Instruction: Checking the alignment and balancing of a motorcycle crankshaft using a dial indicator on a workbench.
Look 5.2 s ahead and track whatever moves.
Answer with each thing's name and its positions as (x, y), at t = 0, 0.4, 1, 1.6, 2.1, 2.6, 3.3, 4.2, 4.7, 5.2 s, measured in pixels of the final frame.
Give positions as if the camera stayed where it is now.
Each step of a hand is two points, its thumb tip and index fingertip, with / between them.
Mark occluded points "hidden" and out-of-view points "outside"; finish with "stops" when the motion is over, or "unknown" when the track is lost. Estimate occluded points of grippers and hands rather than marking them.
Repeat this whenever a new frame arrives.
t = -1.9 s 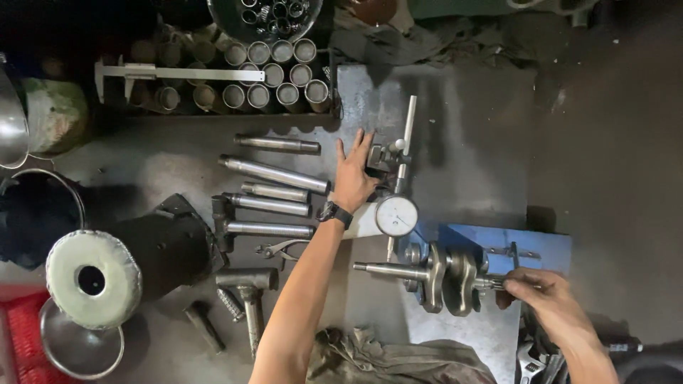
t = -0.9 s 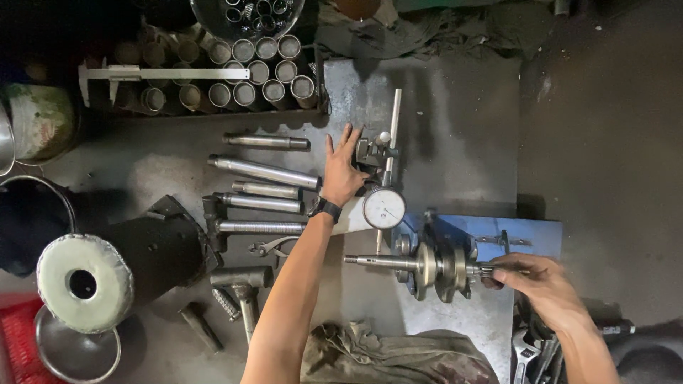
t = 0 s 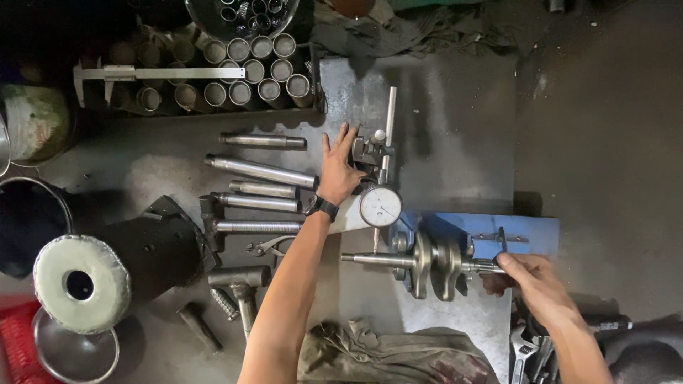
steel motorcycle crankshaft: (435, 266) (437, 264) (434, 264) (434, 265) (431, 261) (427, 261) stops
left hand: (367, 175)/(356, 127) (367, 175)/(356, 127) (367, 174)/(355, 127) (365, 176)/(355, 129) (363, 245)/(355, 224) (360, 276)/(360, 267) (362, 281)/(364, 270) (362, 284)/(366, 274) stops
right hand: (501, 258)/(494, 273) (489, 280)/(487, 259) (494, 266)/(488, 273) (498, 264)/(492, 262) (487, 271)/(485, 259) (485, 271)/(477, 246) (480, 267)/(479, 257) stops

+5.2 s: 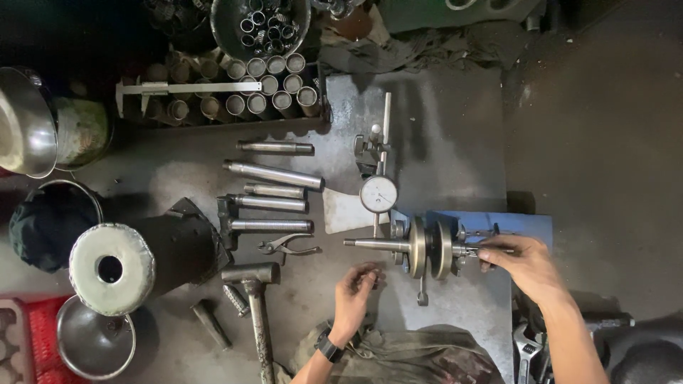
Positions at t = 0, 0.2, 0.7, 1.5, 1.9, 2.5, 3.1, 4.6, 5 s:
steel motorcycle crankshaft: (430, 247) (429, 248) (427, 249) (437, 340) (462, 329) outside outside (428, 288) (428, 286)
left hand: (372, 275)/(375, 266) (372, 274)/(375, 266) (376, 264)/(377, 255) (381, 294)/(420, 309) (429, 277)/(450, 284) (433, 292)/(433, 267) (433, 316)/(437, 295) (377, 290)/(381, 290) (376, 289)/(380, 290)
right hand: (483, 254)/(481, 248) (481, 257)/(479, 248) (484, 252)/(480, 250) (461, 327)/(444, 317) (465, 350)/(494, 286) outside outside (473, 307)/(475, 280) (476, 306)/(483, 280)

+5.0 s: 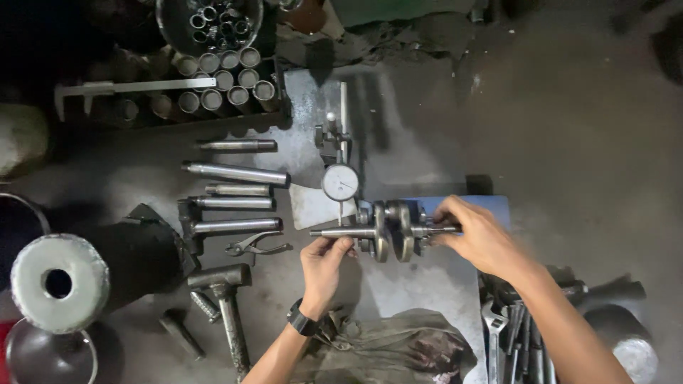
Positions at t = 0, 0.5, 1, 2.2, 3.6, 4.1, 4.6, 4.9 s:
left hand: (345, 240)/(349, 241) (366, 247)/(354, 220) (366, 245)/(359, 222) (333, 231)/(335, 213) (336, 152)/(318, 115) (334, 153)/(319, 114) stops
right hand: (433, 240)/(439, 218) (447, 222)/(439, 232) (444, 229)/(443, 224) (439, 225)/(438, 222) (444, 224)/(440, 223) (443, 231)/(442, 221) (452, 221)/(443, 216) (447, 227)/(444, 226)

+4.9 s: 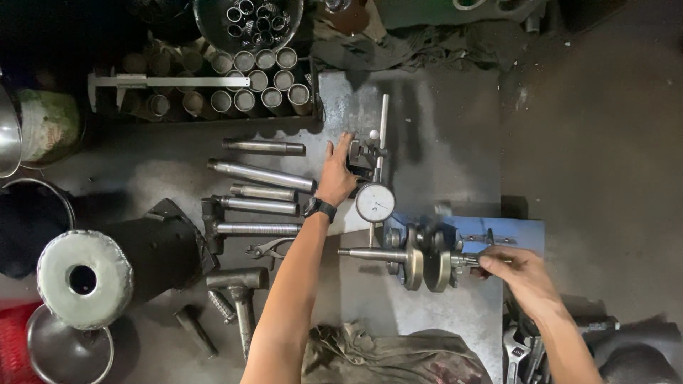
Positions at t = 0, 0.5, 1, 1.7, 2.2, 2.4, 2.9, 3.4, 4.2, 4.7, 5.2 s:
steel motorcycle crankshaft: (428, 257) (424, 257) (472, 366) outside outside outside outside outside (103, 363) outside (451, 310)
short dark metal rod: (196, 332) (196, 332) (196, 332) (196, 332) (186, 322) (187, 333) (196, 243) (88, 300) (292, 284) (288, 283) (284, 281)
left hand: (356, 173)/(351, 133) (359, 259)/(356, 242) (402, 371)/(394, 345) outside outside outside outside outside outside unknown
right hand: (484, 262)/(479, 259) (481, 243)/(480, 215) (511, 365)/(498, 287) outside/(302, 299) outside outside (26, 327)/(65, 341) outside (247, 354)/(254, 333) outside/(279, 368) (496, 338)/(498, 305)

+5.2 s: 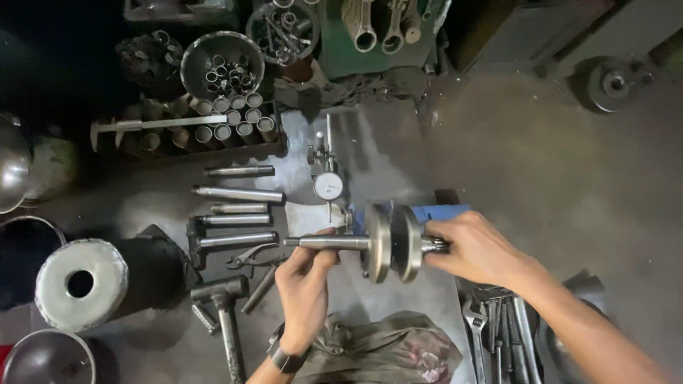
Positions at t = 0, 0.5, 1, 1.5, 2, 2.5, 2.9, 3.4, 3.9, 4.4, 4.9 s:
steel motorcycle crankshaft: (391, 242) (382, 228) (382, 226) (379, 228) (378, 226) (377, 227) (376, 227) (376, 226) (377, 227) (384, 247) (415, 266)
left hand: (331, 258)/(330, 232) (340, 240)/(347, 243) (341, 238)/(346, 237) (358, 241)/(346, 221) (357, 240)/(349, 224) (357, 240)/(349, 223) (355, 239)/(347, 223) (355, 240)/(349, 227) (354, 240)/(348, 228) (333, 221)/(347, 214) (377, 215)/(396, 223)
right hand: (425, 257)/(424, 236) (419, 228)/(417, 209) (422, 226)/(421, 207) (425, 223)/(421, 226) (421, 229)/(418, 222) (421, 226)/(419, 224) (419, 234)/(416, 220) (420, 232)/(418, 226) (420, 229)/(417, 221) (449, 269)/(443, 261) (438, 306)/(427, 230)

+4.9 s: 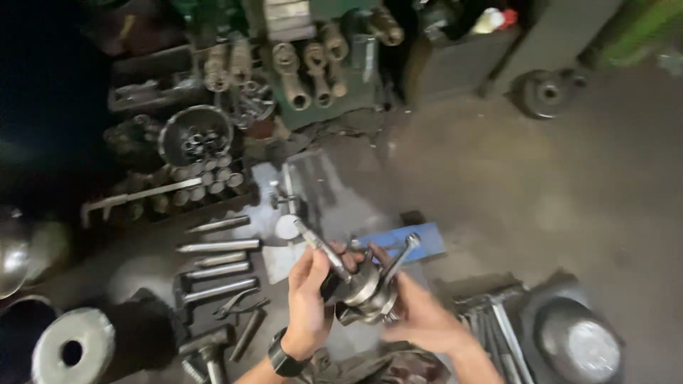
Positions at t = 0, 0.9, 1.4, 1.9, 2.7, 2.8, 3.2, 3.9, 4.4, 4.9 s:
steel motorcycle crankshaft: (365, 290) outside (565, 320) (352, 259) stops
left hand: (318, 248)/(339, 252) (406, 288)/(407, 264) (417, 303)/(411, 289) (315, 275)/(316, 261) (315, 285)/(316, 283) (317, 286)/(318, 283) (332, 288)/(314, 265) (331, 285)/(318, 265) (331, 285)/(319, 266) (320, 282)/(313, 267)
right hand: (393, 326)/(376, 252) outside (544, 341)/(586, 303) (403, 263)/(402, 238) (387, 262)/(385, 248) (390, 262)/(387, 246) (394, 252)/(394, 256) (393, 251)/(394, 253) (392, 256)/(389, 247) (394, 254)/(393, 252)

